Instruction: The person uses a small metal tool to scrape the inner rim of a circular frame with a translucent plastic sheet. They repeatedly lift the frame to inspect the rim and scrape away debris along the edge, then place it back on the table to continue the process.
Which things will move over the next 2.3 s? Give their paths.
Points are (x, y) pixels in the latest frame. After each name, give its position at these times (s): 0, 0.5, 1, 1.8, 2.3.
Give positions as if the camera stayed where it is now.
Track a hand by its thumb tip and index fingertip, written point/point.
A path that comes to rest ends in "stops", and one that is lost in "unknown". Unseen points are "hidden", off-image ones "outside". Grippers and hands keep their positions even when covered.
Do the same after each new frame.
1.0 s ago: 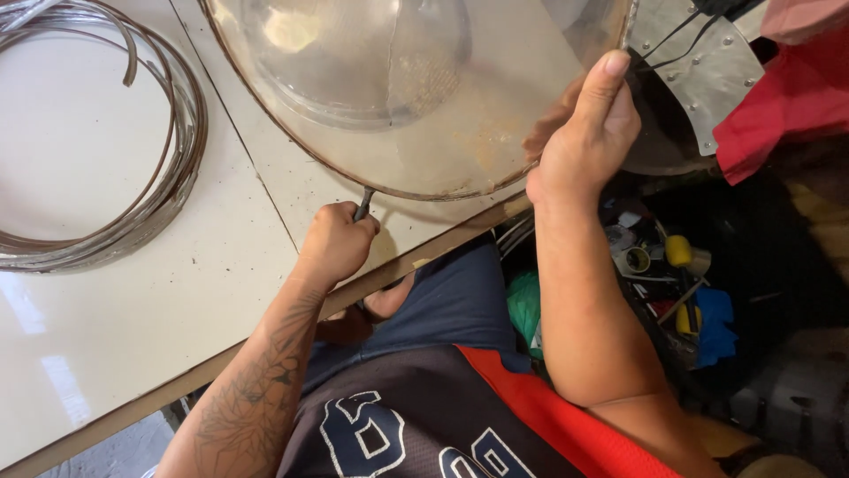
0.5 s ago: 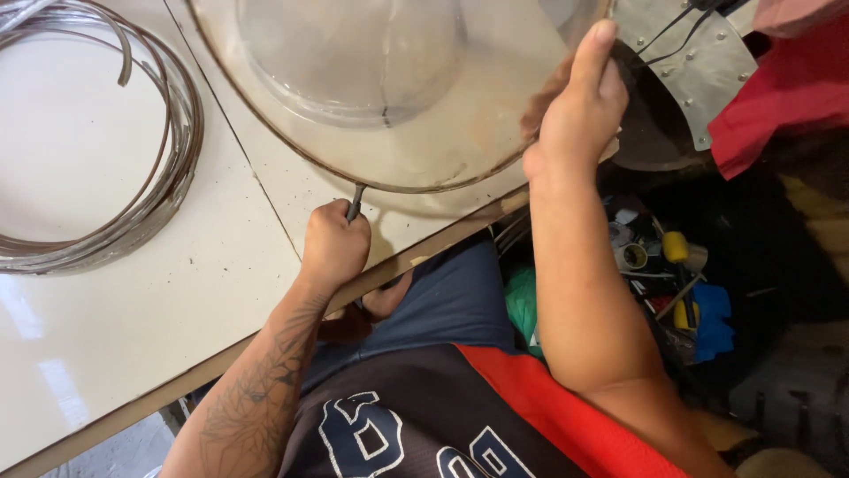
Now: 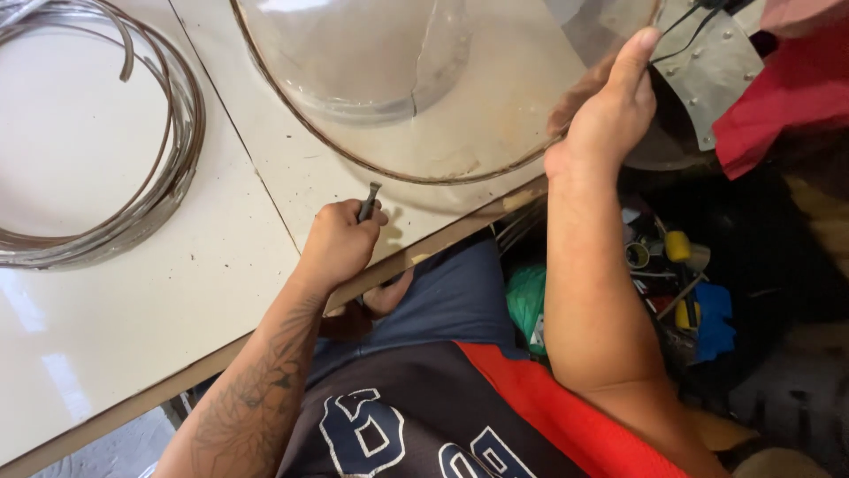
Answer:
small metal scraping tool: (370, 200) (373, 196) (371, 199) (372, 195) (332, 206)
left hand: (379, 216)/(376, 233) (379, 216)/(385, 226) (382, 215)/(372, 235) (365, 219)/(354, 229) (333, 231)/(332, 245)
right hand: (656, 36)/(599, 75) (673, 43)/(607, 88) (660, 59)/(593, 105) (633, 43)/(586, 85) (595, 71)/(558, 105)

